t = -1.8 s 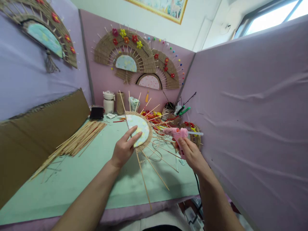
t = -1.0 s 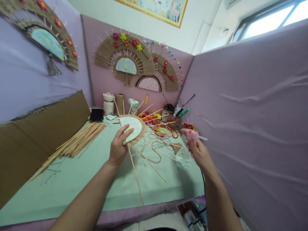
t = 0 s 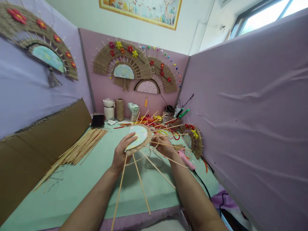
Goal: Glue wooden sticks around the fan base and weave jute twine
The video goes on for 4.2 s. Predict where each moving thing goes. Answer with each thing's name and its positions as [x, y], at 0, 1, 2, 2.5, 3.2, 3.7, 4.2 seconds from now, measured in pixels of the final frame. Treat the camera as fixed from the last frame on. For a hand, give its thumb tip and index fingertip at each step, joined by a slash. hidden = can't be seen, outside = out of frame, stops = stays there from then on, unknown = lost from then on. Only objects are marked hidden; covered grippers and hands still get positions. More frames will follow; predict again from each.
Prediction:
right hand: [155, 138]/[154, 139] [160, 136]/[161, 139] [163, 135]/[163, 131] [158, 138]/[160, 132] [157, 138]/[159, 135] [157, 138]/[160, 136] [158, 138]/[159, 130]

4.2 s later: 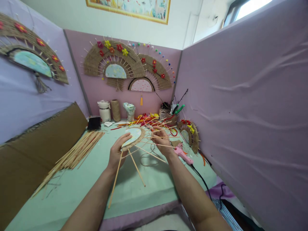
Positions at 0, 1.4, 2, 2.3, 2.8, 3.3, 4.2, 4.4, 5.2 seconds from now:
semicircular fan base with wooden sticks: [133, 136] [125, 131] [126, 131] [126, 130] [129, 134] [130, 134] [117, 133] [116, 133] [113, 131]
strand of jute twine: [150, 150] [141, 147] [141, 148] [145, 138] [158, 136] [159, 138] [160, 141] stops
left hand: [131, 144]/[132, 137] [124, 139]/[122, 131] [125, 140]/[123, 132] [124, 140]/[122, 132] [126, 143]/[125, 135] [127, 144]/[127, 136] [117, 138]/[117, 132] [115, 137]/[115, 132] [110, 135]/[109, 131]
right hand: [153, 136]/[154, 128] [142, 147]/[142, 148] [143, 145]/[143, 138] [146, 141]/[146, 142] [167, 115]/[169, 114] [174, 110]/[177, 108] [176, 137]/[176, 137] [192, 137]/[195, 140] [191, 140]/[192, 145]

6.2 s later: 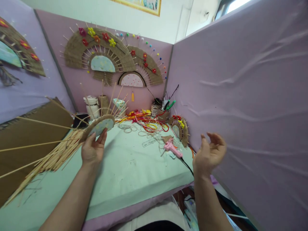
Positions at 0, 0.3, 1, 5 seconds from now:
semicircular fan base with wooden sticks: [100, 127] [99, 127] [102, 128] [112, 130]
pink hot glue gun: [172, 148] [172, 148] [172, 148] [139, 128]
left hand: [97, 133]/[94, 131] [97, 133]/[94, 131] [98, 133]/[96, 131] [109, 135]/[108, 130]
right hand: [203, 139]/[213, 136] [234, 146]/[253, 142] [206, 138]/[205, 133] [141, 135]/[137, 135]

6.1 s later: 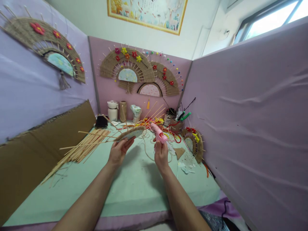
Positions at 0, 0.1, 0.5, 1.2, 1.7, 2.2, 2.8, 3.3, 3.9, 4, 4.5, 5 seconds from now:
semicircular fan base with wooden sticks: [131, 133] [130, 134] [130, 134] [132, 135] [132, 136] [131, 138] [128, 138] [138, 139] [140, 141] [140, 141] [140, 140] [142, 142]
pink hot glue gun: [159, 135] [164, 135] [185, 154] [189, 162] stops
strand of jute twine: [148, 153] [148, 153] [148, 153] [152, 151] [152, 150] [156, 149] [160, 150] stops
left hand: [128, 138]/[128, 133] [128, 137]/[127, 134] [127, 137]/[127, 132] [128, 140]/[129, 134] [129, 141]/[131, 134] [129, 141]/[131, 136] [130, 141]/[131, 135] [138, 149]/[139, 139] [140, 152]/[140, 141] [140, 151]/[140, 141] [140, 152]/[140, 141] [142, 153]/[142, 142]
right hand: [159, 141]/[155, 141] [164, 141]/[160, 140] [186, 157]/[186, 157] [150, 135]/[154, 130] [152, 132]/[152, 132] [162, 129]/[162, 129] [163, 135]/[163, 136] [164, 139]/[162, 140] [161, 141]/[159, 142] [161, 141]/[159, 142] [160, 141]/[161, 143] [163, 140]/[162, 139]

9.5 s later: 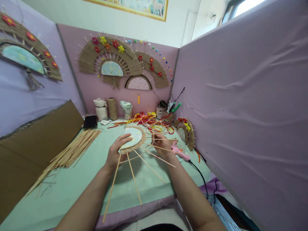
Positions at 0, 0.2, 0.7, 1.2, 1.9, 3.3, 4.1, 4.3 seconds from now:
pink hot glue gun: [179, 152] [179, 152] [179, 152] [176, 151] [176, 149] [168, 133] stops
left hand: [131, 148]/[132, 139] [131, 148]/[132, 139] [129, 146]/[129, 137] [128, 145]/[127, 136] [129, 146]/[128, 137] [136, 155]/[136, 142] stops
right hand: [155, 135]/[155, 135] [156, 135]/[155, 135] [156, 135]/[155, 132] [177, 145]/[175, 144] [177, 151]/[179, 149] [168, 133]/[168, 141] stops

